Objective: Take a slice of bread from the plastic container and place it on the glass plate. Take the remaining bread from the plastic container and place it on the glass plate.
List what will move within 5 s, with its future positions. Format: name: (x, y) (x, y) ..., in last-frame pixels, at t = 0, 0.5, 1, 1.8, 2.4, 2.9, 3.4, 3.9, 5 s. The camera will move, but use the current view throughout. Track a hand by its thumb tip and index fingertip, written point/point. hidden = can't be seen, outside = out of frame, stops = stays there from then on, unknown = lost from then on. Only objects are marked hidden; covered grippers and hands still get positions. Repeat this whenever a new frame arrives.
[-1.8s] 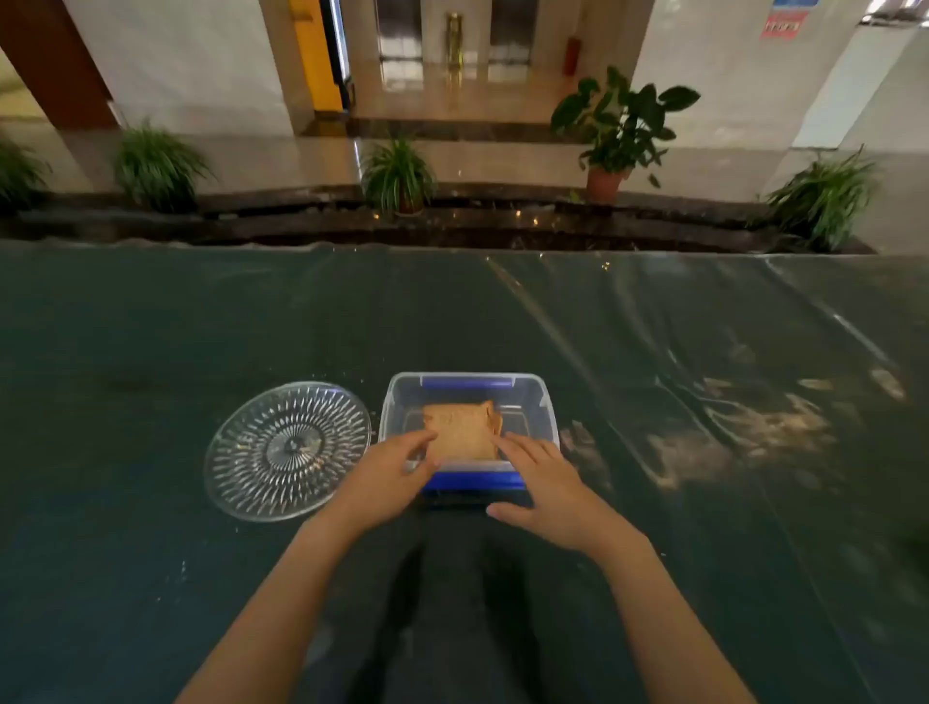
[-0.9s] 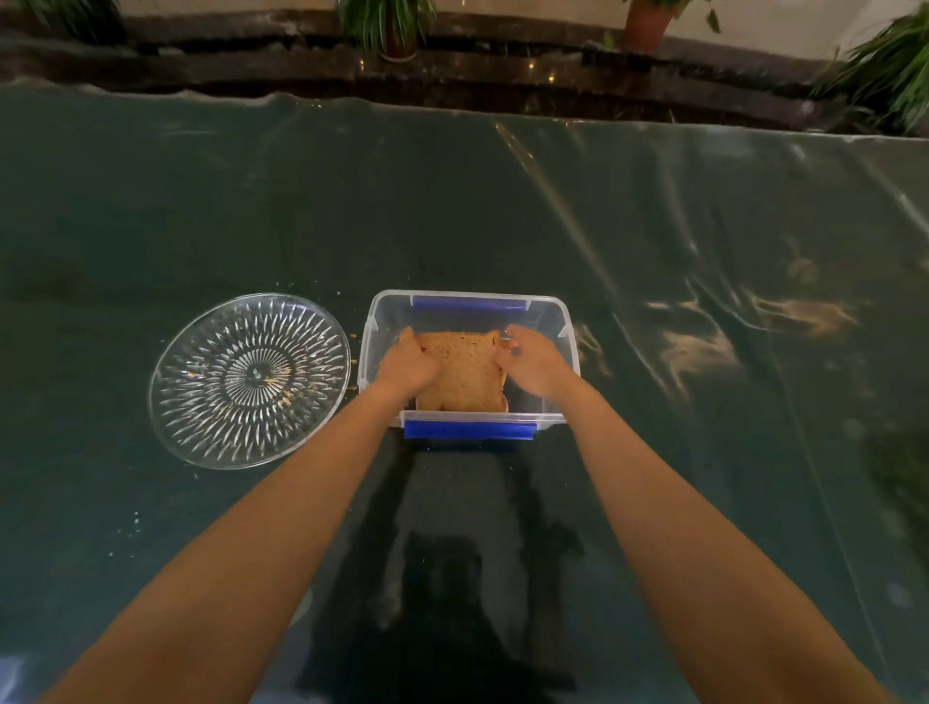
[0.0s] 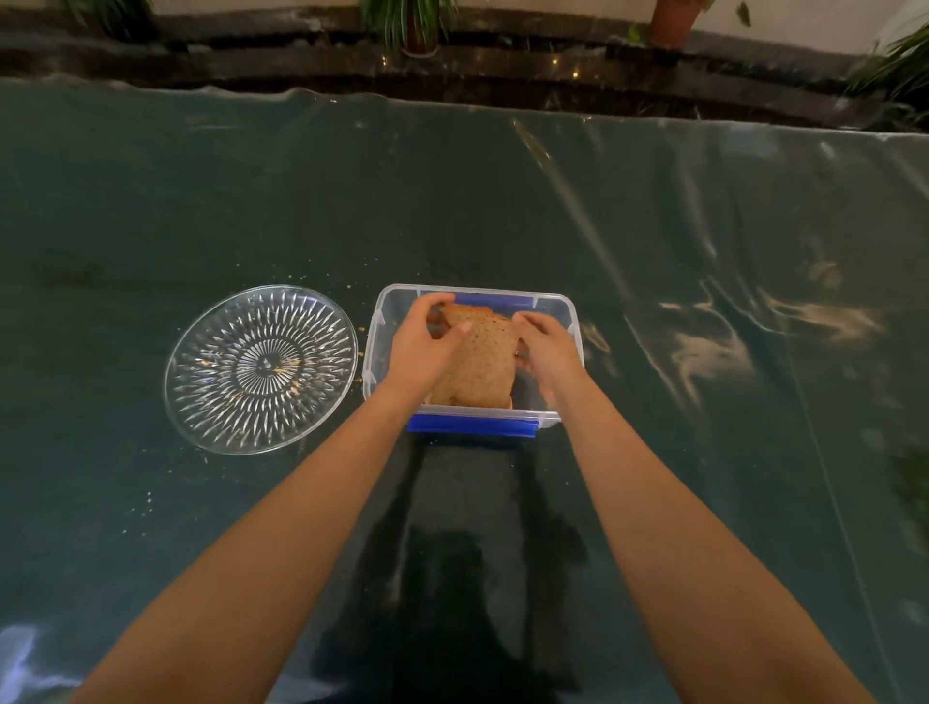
brown bread slices: (476, 357) (467, 319) (385, 327) (296, 351) (308, 339) (302, 336) (274, 331) stops
brown bread slices: hidden (468, 374) (468, 374) (468, 374) (468, 374) (468, 374) (468, 374) (472, 372) (484, 343)
left hand: (467, 319)/(454, 294) (447, 296)/(416, 259) (323, 296)/(320, 289) (229, 338)/(246, 328) (228, 331)/(241, 307) (229, 313)/(226, 275) (392, 323)/(393, 304) (441, 353)/(447, 366) (462, 318)/(457, 303)
right hand: (515, 317)/(511, 315) (514, 295)/(508, 281) (407, 278)/(413, 271) (296, 311)/(314, 314) (294, 323)/(320, 298) (284, 327)/(321, 285) (431, 328)/(449, 306) (517, 360)/(509, 370) (513, 324)/(506, 334)

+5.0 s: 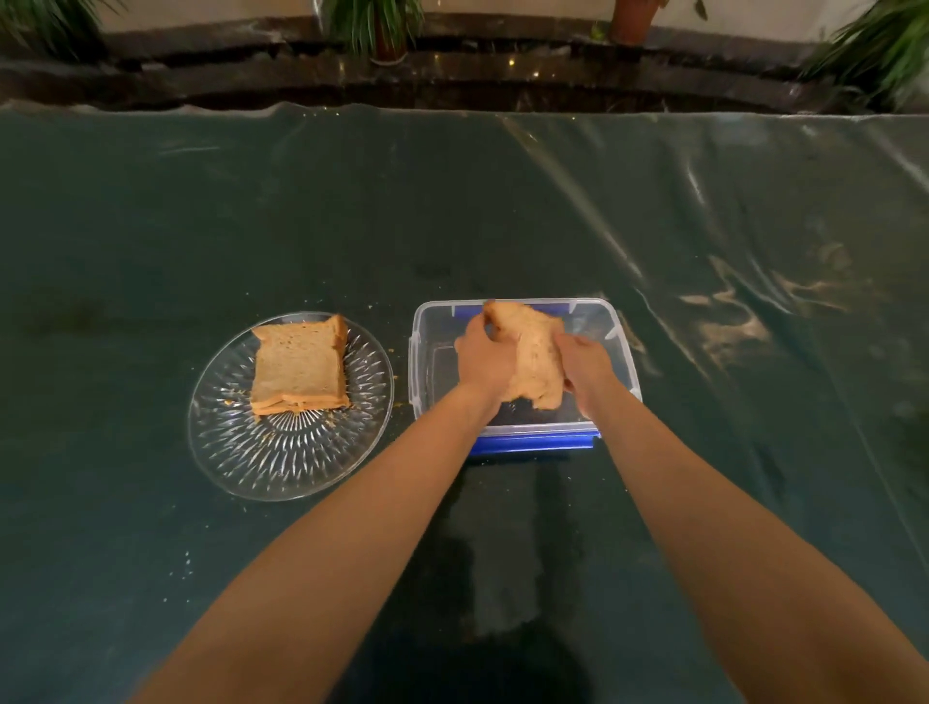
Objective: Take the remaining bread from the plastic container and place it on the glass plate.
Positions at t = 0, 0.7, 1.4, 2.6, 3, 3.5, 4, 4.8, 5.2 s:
brown bread slices: (299, 366) (299, 366) hidden hidden hidden (297, 321) (289, 320) (286, 333) (286, 333)
brown bread slices: (528, 354) (327, 342) (296, 365) (293, 350) (290, 351) (292, 376) (288, 378) (288, 398) (285, 401)
left hand: (510, 331)/(498, 315) (290, 326)/(283, 302) (262, 364)/(256, 349) (267, 354)/(264, 332) (272, 349)/(262, 344) (273, 374)/(263, 371) (260, 381)/(255, 366) (255, 403)/(237, 379) (255, 409)/(243, 379)
right hand: (556, 332)/(545, 342) (361, 303)/(375, 301) (312, 344)/(337, 332) (301, 341)/(324, 331) (303, 343)/(331, 331) (303, 367)/(334, 354) (305, 377)/(332, 355) (306, 403)/(331, 380) (306, 410)/(318, 385)

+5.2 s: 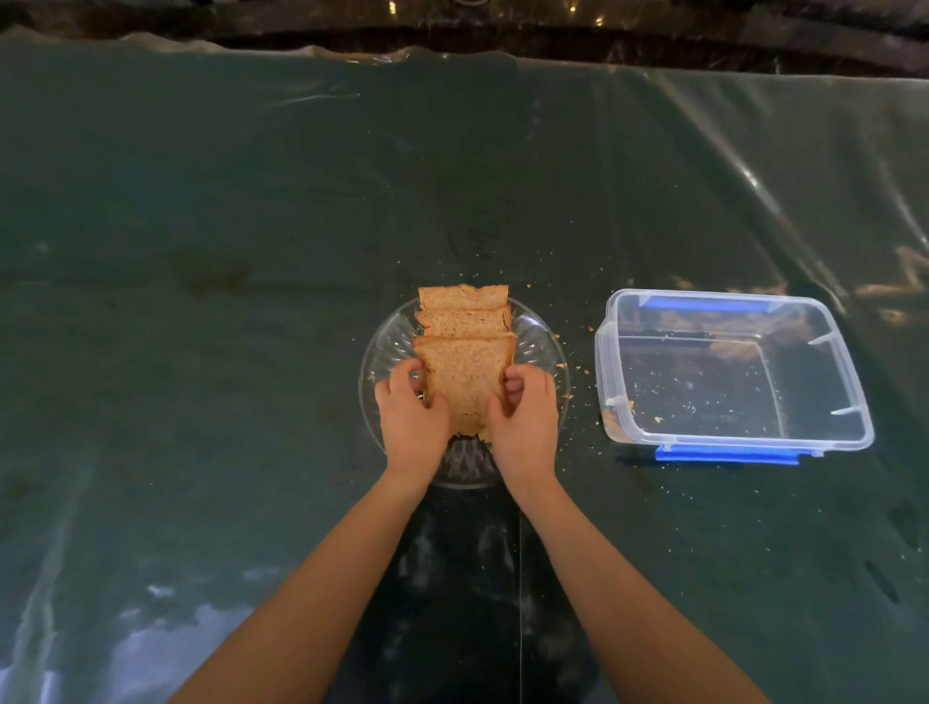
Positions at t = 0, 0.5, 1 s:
brown bread slices: (466, 386) (467, 405) (467, 411)
left hand: (436, 392)/(419, 358) (438, 409)/(407, 370) (435, 414)/(406, 374)
right hand: (491, 398)/(504, 372) (498, 411)/(508, 390) (505, 413)/(510, 393)

